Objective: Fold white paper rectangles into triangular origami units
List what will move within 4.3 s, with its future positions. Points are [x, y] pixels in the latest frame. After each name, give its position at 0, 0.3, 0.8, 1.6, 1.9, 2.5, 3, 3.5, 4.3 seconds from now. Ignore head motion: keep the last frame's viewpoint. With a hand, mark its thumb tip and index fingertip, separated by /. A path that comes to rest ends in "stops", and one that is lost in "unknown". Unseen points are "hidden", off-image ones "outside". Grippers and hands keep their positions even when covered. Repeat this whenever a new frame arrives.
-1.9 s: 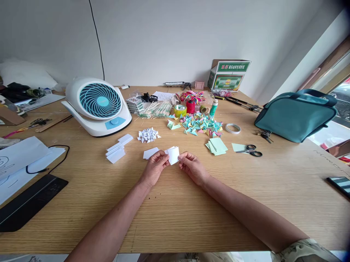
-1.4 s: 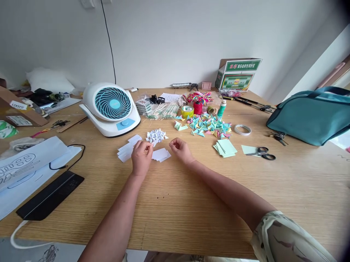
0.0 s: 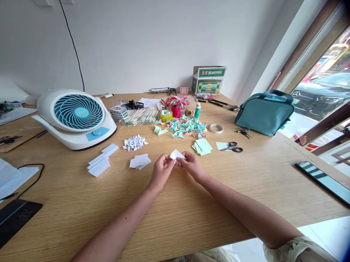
white paper rectangle: [177, 155] [178, 163] stops
left hand: [177, 160]/[174, 160] [177, 163]/[174, 168] [175, 161]/[173, 165] [174, 164]/[175, 163] [176, 164]/[175, 164] [177, 164]/[172, 157] [177, 163]/[176, 161] stops
right hand: [176, 158]/[179, 160] [180, 163]/[182, 166] [185, 162]/[180, 158] [181, 164]/[180, 162] [182, 164]/[182, 165] [182, 160]/[185, 155] [181, 161]/[182, 161] stops

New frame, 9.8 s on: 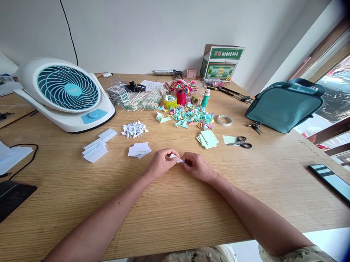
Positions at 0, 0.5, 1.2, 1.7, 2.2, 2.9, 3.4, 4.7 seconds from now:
white paper rectangle: [177, 158] [177, 155] [178, 154] [180, 152] [179, 154] [179, 153] [178, 155] [178, 152]
left hand: [177, 158]/[178, 157] [182, 158]/[178, 159] [179, 155]/[177, 151] [169, 143]/[167, 141] [177, 151]/[173, 156] [175, 150]/[173, 153] [177, 152]/[174, 156] [179, 154]/[178, 157]
right hand: [183, 164]/[184, 167] [181, 161]/[184, 165] [181, 159]/[184, 164] [182, 157]/[185, 161] [181, 161]/[183, 163] [181, 159]/[184, 163] [180, 161]/[184, 164] [181, 157]/[183, 160]

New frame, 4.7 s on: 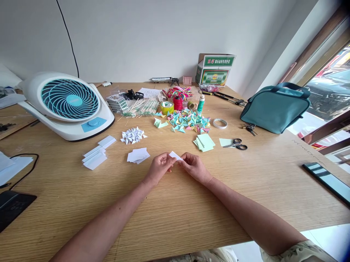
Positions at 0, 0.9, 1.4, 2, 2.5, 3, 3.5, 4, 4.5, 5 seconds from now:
white paper rectangle: [176, 156] [180, 167] [182, 156] [178, 157] [175, 154] [178, 157] [176, 156] [178, 160] [182, 161] [177, 157]
left hand: [176, 158]/[176, 161] [179, 167]/[176, 162] [178, 162]/[177, 161] [178, 157]/[173, 159] [174, 156]/[175, 153] [175, 160]/[180, 151] [176, 158]/[175, 152] [175, 161]/[178, 161] [176, 163]/[182, 159] [173, 158]/[175, 156]
right hand: [178, 161]/[180, 164] [179, 160]/[178, 157] [187, 151]/[189, 154] [181, 156]/[183, 158] [182, 156]/[181, 158] [182, 155]/[184, 156] [181, 156]/[183, 158] [181, 159]/[180, 161] [180, 157]/[182, 161] [183, 153]/[183, 157]

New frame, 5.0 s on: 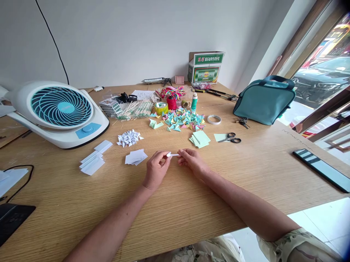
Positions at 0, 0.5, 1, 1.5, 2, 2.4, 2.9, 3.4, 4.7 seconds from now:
left hand: [170, 157]/[171, 155] [173, 160]/[177, 157] [174, 161]/[178, 158] [174, 161]/[178, 157] [171, 157]/[171, 154] [172, 159]/[176, 156] [173, 160]/[177, 158] [173, 159]/[174, 158] [174, 160]/[174, 158]
right hand: [179, 151]/[179, 155] [174, 156]/[180, 157] [176, 157]/[180, 155] [176, 156]/[179, 153] [176, 156]/[178, 156] [176, 157]/[179, 157] [176, 158]/[177, 158] [176, 156]/[177, 157] [177, 153]/[178, 152]

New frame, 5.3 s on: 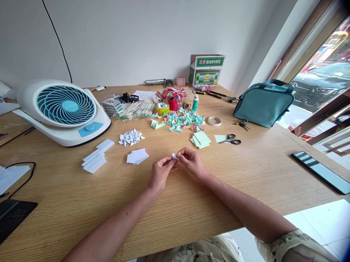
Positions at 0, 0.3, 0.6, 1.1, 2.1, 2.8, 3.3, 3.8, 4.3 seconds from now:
left hand: [177, 160]/[177, 158] [178, 161]/[178, 162] [177, 160]/[177, 161] [177, 159]/[178, 160] [175, 159]/[175, 160] [173, 156]/[175, 156] stops

